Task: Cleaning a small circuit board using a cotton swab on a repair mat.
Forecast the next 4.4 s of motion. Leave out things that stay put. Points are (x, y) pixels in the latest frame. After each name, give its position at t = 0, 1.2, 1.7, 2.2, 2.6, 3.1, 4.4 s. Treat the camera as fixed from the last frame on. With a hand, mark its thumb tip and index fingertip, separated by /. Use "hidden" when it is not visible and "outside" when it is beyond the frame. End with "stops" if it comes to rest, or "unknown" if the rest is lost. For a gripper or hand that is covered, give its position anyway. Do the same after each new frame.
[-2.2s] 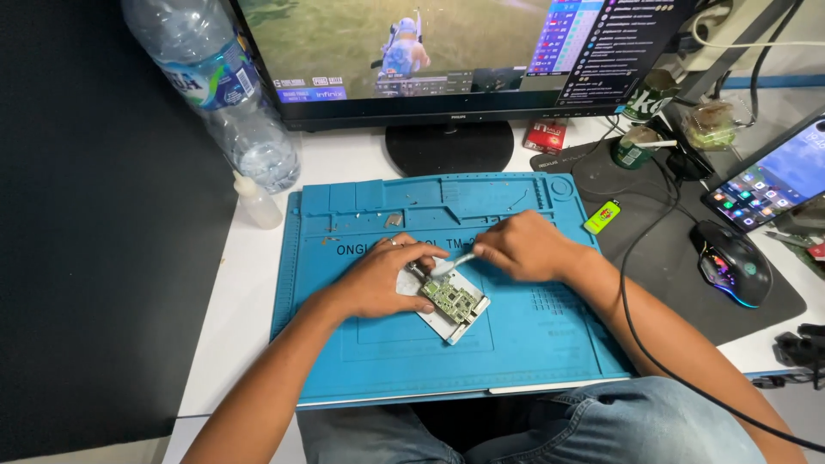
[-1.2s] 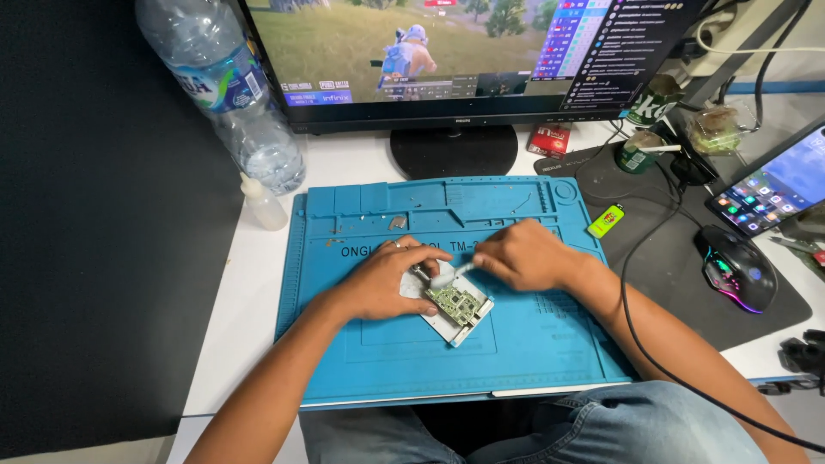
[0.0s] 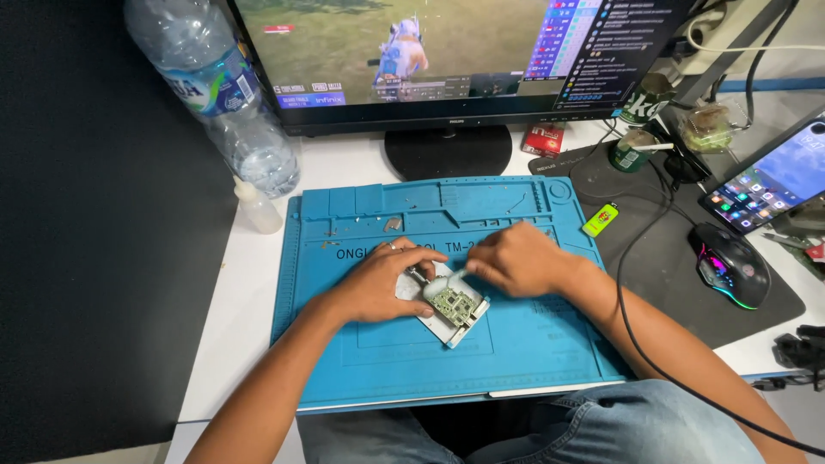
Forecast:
small white cleaning brush: (450, 280) (457, 267) (450, 287) (453, 282) (449, 298) (456, 272) (461, 276)
right hand: (466, 265)/(484, 272) (473, 253)/(498, 263) (466, 266)/(493, 276) (468, 266)/(491, 272) (464, 274)/(490, 279) (472, 258)/(499, 267) (474, 261)/(504, 276)

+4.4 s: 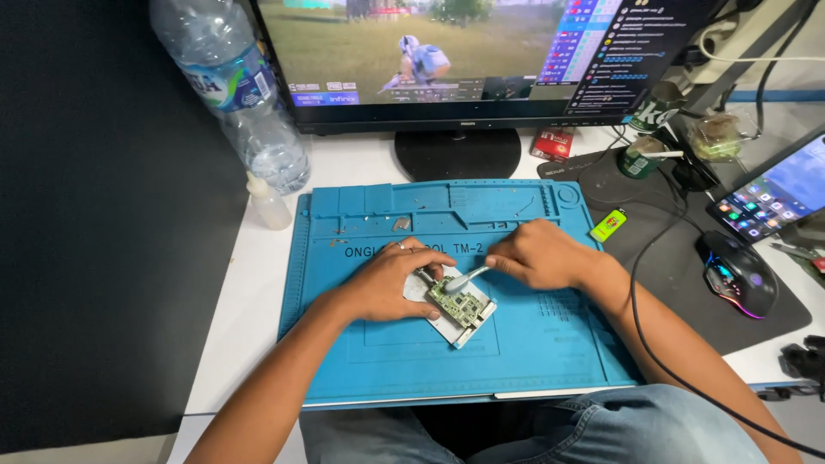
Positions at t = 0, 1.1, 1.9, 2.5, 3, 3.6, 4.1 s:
small white cleaning brush: (469, 276) (470, 302) (487, 289) (483, 302) stops
right hand: (483, 261)/(512, 277) (478, 277)/(500, 283) (497, 275)/(509, 263) (495, 286)/(508, 270) stops

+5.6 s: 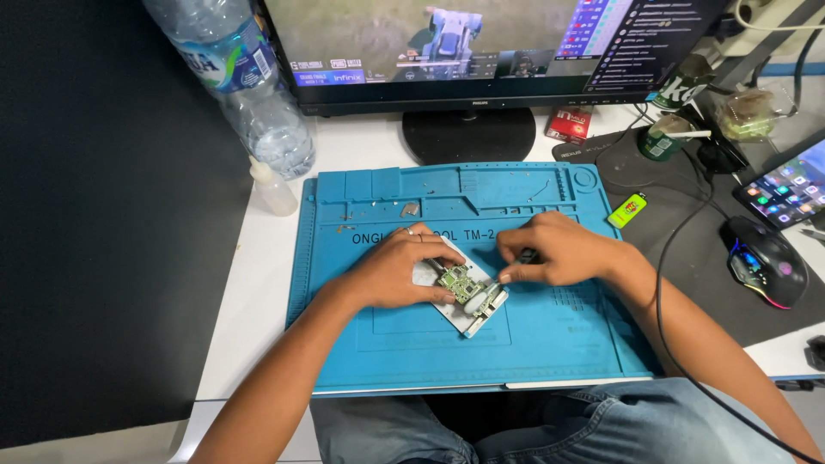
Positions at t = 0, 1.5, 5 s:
small white cleaning brush: (486, 293) (476, 274) (479, 270)
right hand: (501, 276)/(517, 262) (495, 261)/(506, 251) (498, 259)/(513, 250)

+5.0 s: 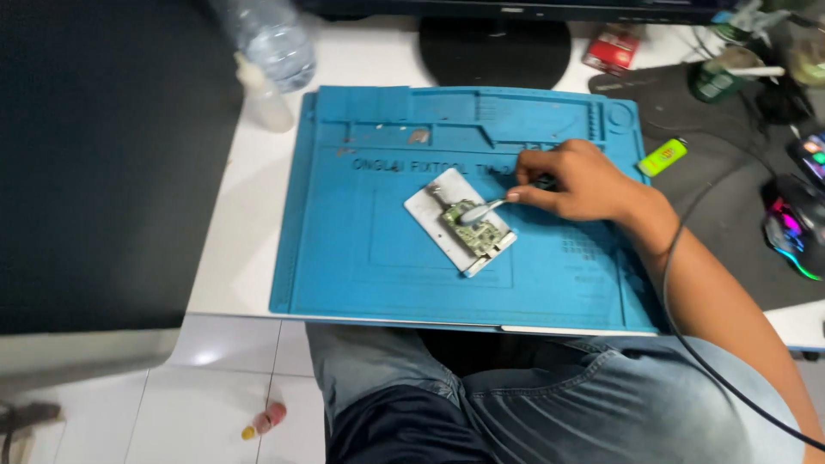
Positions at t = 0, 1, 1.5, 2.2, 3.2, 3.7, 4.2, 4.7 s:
small white cleaning brush: (486, 208) (483, 213) (493, 203) (486, 194) (482, 189) (478, 213) (490, 192) (474, 219)
right hand: (509, 196)/(526, 188) (502, 201)/(516, 190) (510, 193)/(525, 182) (503, 190)/(521, 181) (501, 183)/(522, 180) (499, 197)/(520, 191) (508, 184)/(529, 178) (493, 202)/(514, 199)

